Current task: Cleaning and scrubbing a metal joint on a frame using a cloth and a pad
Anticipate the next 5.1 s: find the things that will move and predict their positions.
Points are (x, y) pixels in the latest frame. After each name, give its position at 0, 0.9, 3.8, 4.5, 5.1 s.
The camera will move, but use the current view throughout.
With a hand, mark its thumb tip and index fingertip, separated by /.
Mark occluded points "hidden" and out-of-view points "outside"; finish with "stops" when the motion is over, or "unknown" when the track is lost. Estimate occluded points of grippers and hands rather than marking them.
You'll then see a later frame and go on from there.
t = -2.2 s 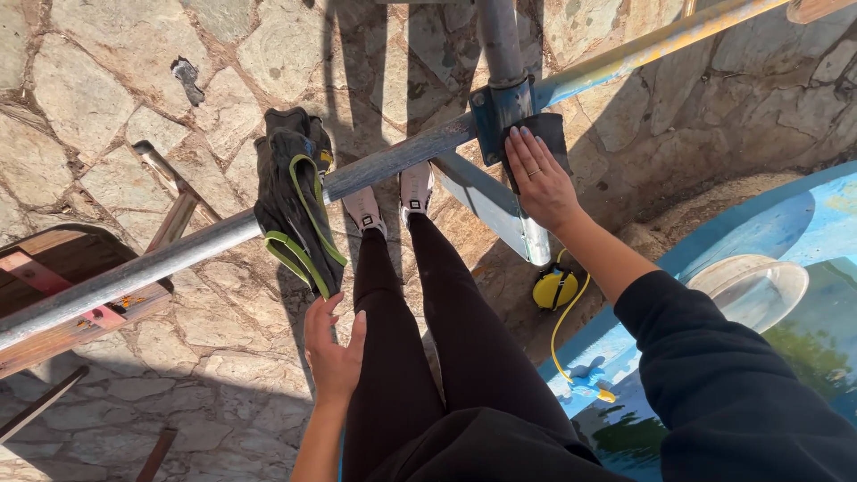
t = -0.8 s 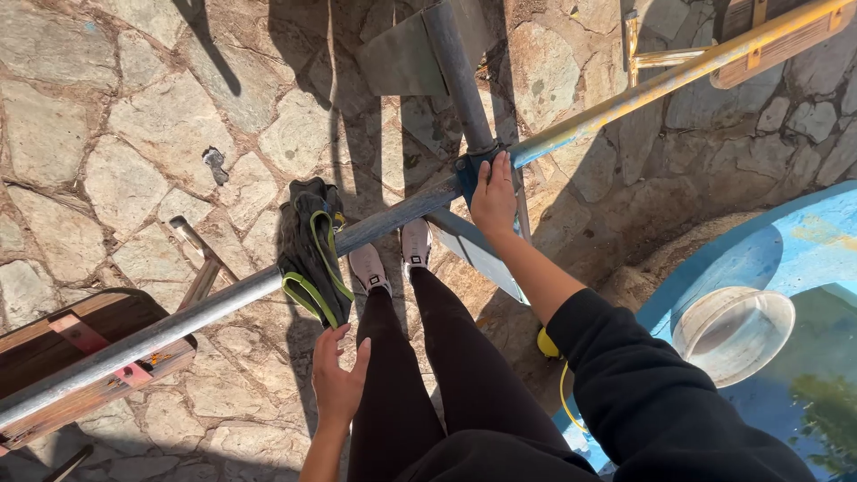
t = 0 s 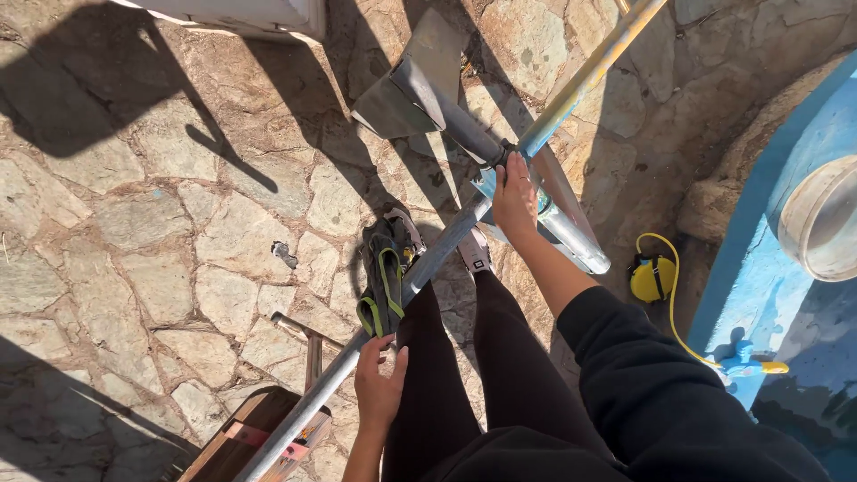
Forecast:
black sanding pad: (506, 171) (553, 188) (850, 338) outside outside
dark cloth with green trim: (383, 274) (383, 267) (611, 377) (750, 433) outside
left hand: (404, 348)/(397, 336) (401, 346)/(395, 335) (600, 467)/(591, 449) outside/(736, 476) outside
right hand: (501, 163)/(511, 150) (574, 175)/(565, 191) outside outside outside

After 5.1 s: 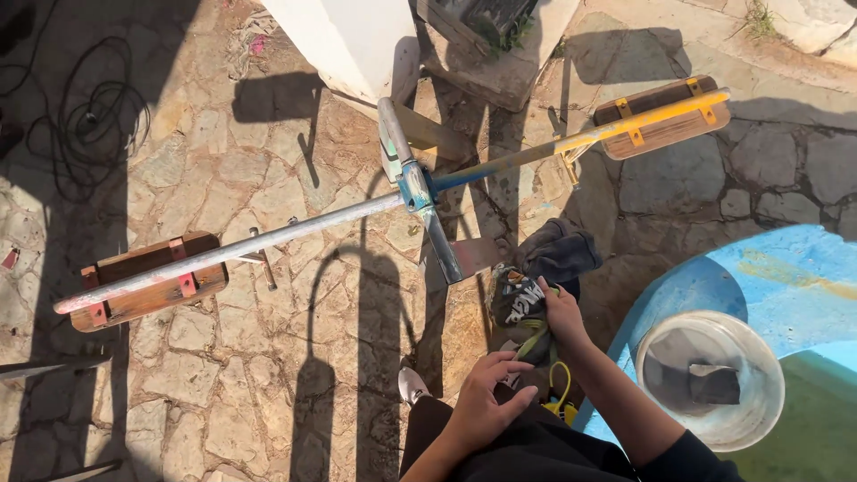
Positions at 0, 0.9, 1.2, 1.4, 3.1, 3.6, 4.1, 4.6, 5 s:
dark cloth with green trim: (538, 288) (260, 305) (256, 311) (278, 314) hidden (264, 396) (321, 347) (361, 299) (400, 286)
left hand: (532, 389)/(532, 368) (197, 311)/(238, 292) (159, 357)/(175, 329) (185, 372)/(199, 364) unknown
right hand: (540, 279)/(536, 296) (333, 295)/(328, 277) (322, 247)/(321, 228) (349, 248)/(315, 228) (277, 377)/(267, 370) (270, 314)/(268, 312) (330, 248)/(320, 229) (410, 251)/(389, 220) (462, 242)/(461, 242)

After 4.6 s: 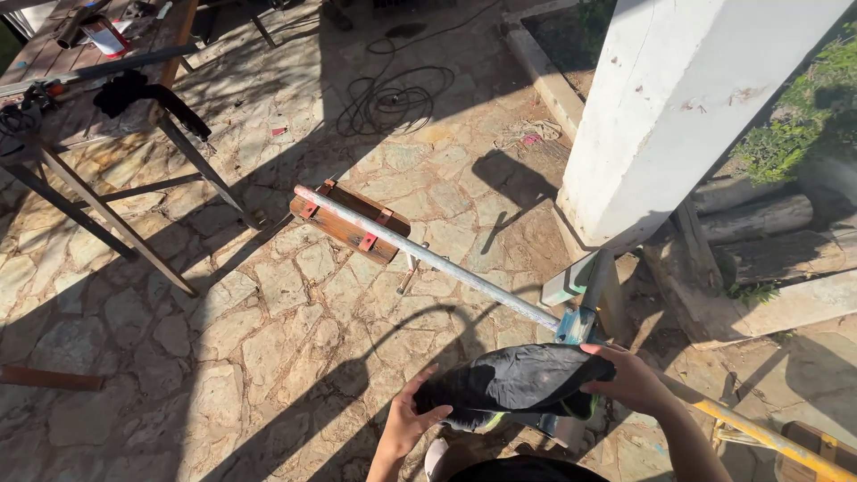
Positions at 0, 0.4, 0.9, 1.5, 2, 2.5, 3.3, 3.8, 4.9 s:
dark cloth with green trim: (516, 383) (526, 400) (557, 369) (563, 318) (561, 333) (574, 340) (569, 355) (575, 369) (565, 365)
left hand: (447, 408)/(436, 369) (461, 385)/(464, 380) (508, 318)/(511, 315) (517, 310)/(520, 292) (529, 317)/(531, 298) (525, 313)/(526, 298) (522, 323)/(527, 314) (590, 322)/(588, 301) (589, 327)/(581, 311)
right hand: (582, 387)/(581, 348) (609, 416)/(606, 415) (612, 388)/(614, 392) (578, 294)/(604, 308) (566, 332)/(592, 319) (581, 327)/(600, 322) (559, 345)/(577, 332) (594, 355)/(608, 347) (595, 323)/(601, 321)

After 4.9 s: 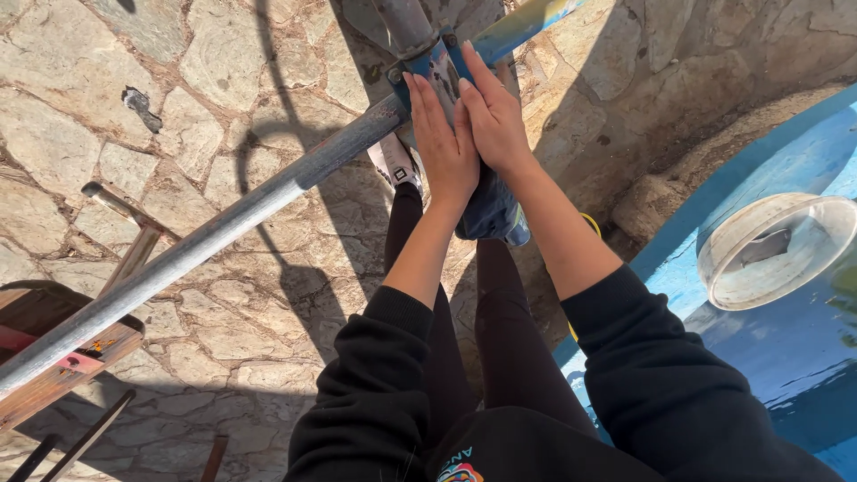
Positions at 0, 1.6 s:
dark cloth with green trim: (489, 201) (503, 146)
left hand: (462, 104)/(418, 75) (482, 199)/(459, 179)
right hand: (465, 84)/(463, 48) (432, 203)/(447, 156)

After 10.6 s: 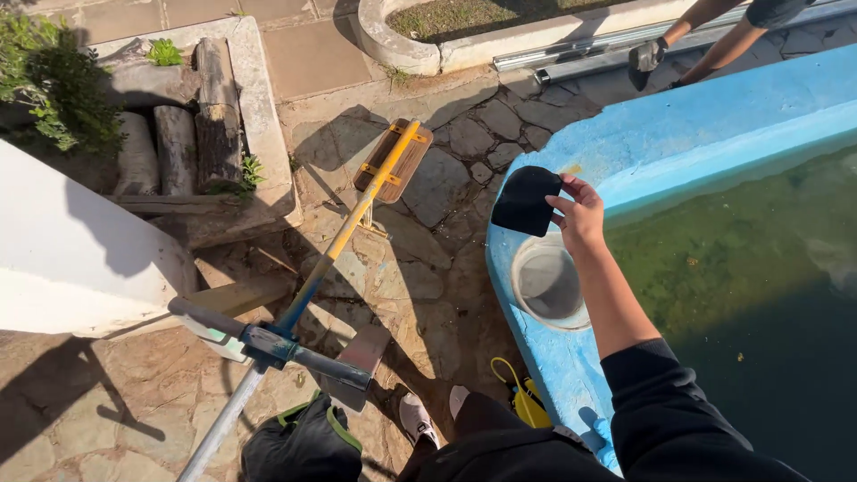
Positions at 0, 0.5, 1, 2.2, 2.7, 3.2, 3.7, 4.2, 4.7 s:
black sanding pad: (528, 201) (454, 246) (390, 295) (305, 233) (219, 309) (244, 347) (267, 346) (243, 340) (255, 337)
dark cloth with green trim: hidden outside outside outside outside (388, 419) (361, 409) (354, 414) (354, 412)
right hand: (547, 199)/(564, 180) (462, 243)/(462, 235) (393, 293)/(394, 282) (308, 227)/(301, 220) (209, 310)/(229, 307) (254, 338)/(243, 353) (285, 342)/(272, 354) (262, 341)/(253, 349) (275, 333)/(263, 348)

